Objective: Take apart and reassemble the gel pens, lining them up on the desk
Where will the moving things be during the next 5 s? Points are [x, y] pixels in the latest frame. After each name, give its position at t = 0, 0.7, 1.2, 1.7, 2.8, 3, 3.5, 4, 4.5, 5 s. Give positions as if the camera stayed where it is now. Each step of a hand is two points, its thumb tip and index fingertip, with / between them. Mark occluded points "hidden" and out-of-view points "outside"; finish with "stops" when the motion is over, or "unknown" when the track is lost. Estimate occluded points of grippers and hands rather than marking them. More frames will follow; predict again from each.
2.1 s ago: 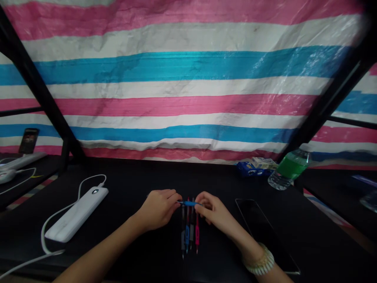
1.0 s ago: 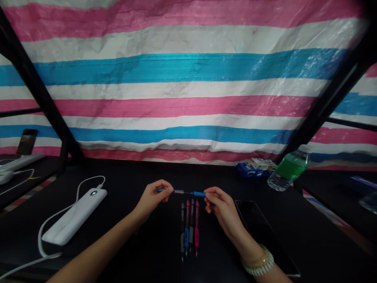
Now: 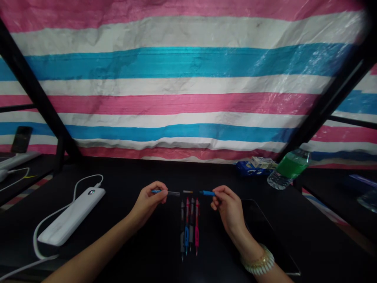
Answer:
blue gel pen: [186, 192] [185, 194] [181, 196] [179, 194] [180, 196] [180, 198] [180, 203] [180, 203] [184, 210] [185, 211]
left hand: [168, 191]/[166, 192] [171, 191]/[168, 194] [171, 194]/[169, 193] [171, 193]/[168, 191] [172, 197]/[169, 194] [172, 198]/[169, 196] [170, 201]/[170, 203] [168, 203]/[170, 204] [175, 211]/[177, 209] [176, 212]/[178, 212]
right hand: [214, 191]/[216, 193] [210, 192]/[211, 193] [198, 198]/[200, 197] [198, 198]/[198, 192] [199, 199]/[198, 200] [198, 200]/[196, 205] [197, 202]/[205, 218] [196, 201]/[203, 217] [189, 213]/[190, 218] [193, 213]/[195, 220]

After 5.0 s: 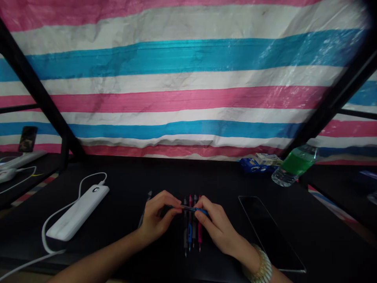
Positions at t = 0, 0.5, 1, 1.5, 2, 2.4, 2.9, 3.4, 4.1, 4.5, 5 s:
blue gel pen: [187, 208] [185, 204] [185, 205] [174, 207] [170, 212] [170, 211] [170, 207] [168, 203] [168, 199] [176, 199] [178, 209]
left hand: [179, 209]/[180, 209] [177, 205]/[177, 203] [175, 207]/[177, 206] [170, 188]/[173, 187] [171, 188]/[169, 181] [170, 187]/[168, 180] [166, 183]/[162, 177] [166, 181]/[161, 175] [164, 180]/[157, 175] [170, 187]/[160, 183] [179, 212]/[184, 210]
right hand: [195, 210]/[198, 217] [196, 207]/[192, 208] [195, 210]/[197, 213] [191, 209]/[189, 204] [194, 203]/[191, 201] [193, 205]/[191, 203] [195, 202]/[193, 203] [206, 192]/[205, 192] [205, 193]/[203, 196] [187, 212]/[186, 206] [193, 212]/[189, 209]

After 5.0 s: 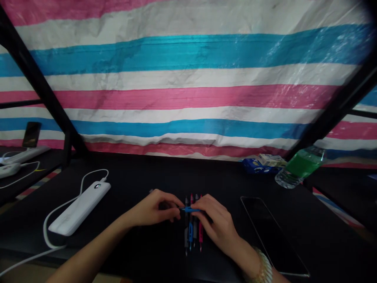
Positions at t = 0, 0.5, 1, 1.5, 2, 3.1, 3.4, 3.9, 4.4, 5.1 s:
blue gel pen: [180, 208] [181, 209] [184, 205] [183, 203] [160, 187] [147, 200] [147, 200] [147, 200] [147, 200] hidden
gray gel pen: [186, 226] [186, 226] [186, 226] [186, 226] [186, 226] [186, 227] [185, 220] [185, 204] [183, 200] [181, 198]
left hand: [181, 211]/[185, 209] [186, 212]/[190, 208] [179, 209]/[192, 202] [178, 207]/[189, 203] [164, 189]/[165, 186] [184, 217]/[190, 220] [184, 214]/[188, 217] [182, 206]/[181, 207] [179, 201]/[178, 204] [178, 200]/[178, 200]
right hand: [195, 211]/[191, 208] [199, 209]/[192, 206] [198, 206]/[193, 205] [194, 210]/[188, 205] [204, 197]/[199, 199] [209, 193]/[204, 194] [206, 193]/[202, 194] [198, 207]/[194, 210] [198, 200]/[196, 205] [198, 196]/[199, 204]

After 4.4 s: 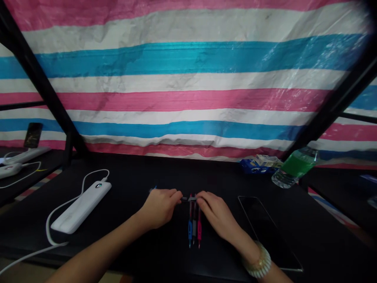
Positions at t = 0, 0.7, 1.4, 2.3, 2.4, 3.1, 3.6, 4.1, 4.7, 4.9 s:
gray gel pen: [182, 199] [181, 196] [185, 193] [189, 190] [190, 190] [186, 192] [184, 192] [184, 190] [185, 194] [185, 196]
left hand: [178, 200]/[178, 203] [178, 198]/[178, 199] [177, 193]/[179, 194] [172, 188]/[178, 189] [172, 188]/[178, 189] [178, 193]/[183, 193] [176, 192]/[180, 192] [174, 191]/[180, 192] [175, 192]/[184, 193] [172, 193]/[183, 195]
right hand: [197, 198]/[195, 204] [196, 195]/[197, 203] [202, 195]/[205, 196] [215, 192]/[220, 195] [215, 192]/[220, 195] [199, 193]/[202, 196] [201, 192]/[200, 198] [199, 194]/[200, 196] [201, 196]/[207, 209] [200, 195]/[210, 211]

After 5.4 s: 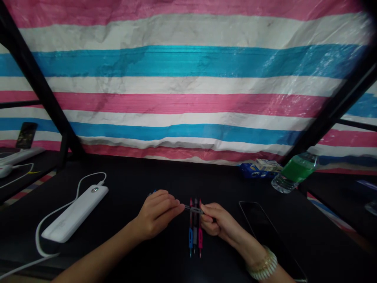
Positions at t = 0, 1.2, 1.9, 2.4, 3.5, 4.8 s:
gray gel pen: [186, 207] [167, 207] [163, 206] [154, 206] hidden [159, 201]
red gel pen with blue grip: [191, 227] [191, 227] [191, 227] [191, 227] [191, 227] [184, 213]
left hand: [175, 207]/[186, 208] [173, 187]/[168, 176] [169, 183]/[165, 175] [167, 185]/[164, 177] [168, 198]/[172, 189] [183, 213]/[180, 218]
right hand: [200, 202]/[210, 221] [200, 201]/[191, 204] [199, 201]/[191, 206] [199, 202]/[192, 207] [212, 190]/[205, 196] [198, 213]/[196, 220]

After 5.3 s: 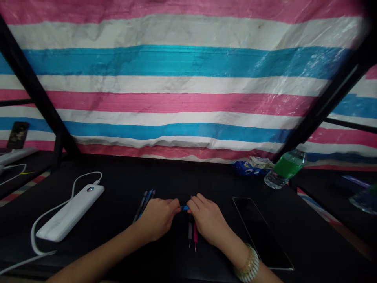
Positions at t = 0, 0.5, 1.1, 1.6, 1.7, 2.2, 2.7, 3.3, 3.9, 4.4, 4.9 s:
red gel pen with blue grip: [179, 208] [183, 209] [181, 210] [180, 211] [179, 213] [177, 202] [177, 200] [176, 200] [180, 200] [182, 197] [182, 194]
left hand: [177, 207]/[174, 214] [182, 209]/[182, 208] [180, 210]/[176, 214] [178, 208]/[171, 224] [179, 208]/[170, 225] [174, 202]/[170, 207] [173, 200]/[169, 206] [174, 200]/[169, 205] [176, 201]/[172, 204] [168, 198]/[172, 198] [167, 195]/[172, 193]
right hand: [191, 209]/[188, 210] [190, 211]/[190, 217] [192, 211]/[191, 215] [188, 211]/[187, 214] [188, 211]/[185, 211] [192, 198]/[192, 210] [193, 197]/[193, 207] [193, 198]/[195, 207] [193, 198]/[192, 204] [201, 196]/[199, 198] [203, 196]/[201, 197]

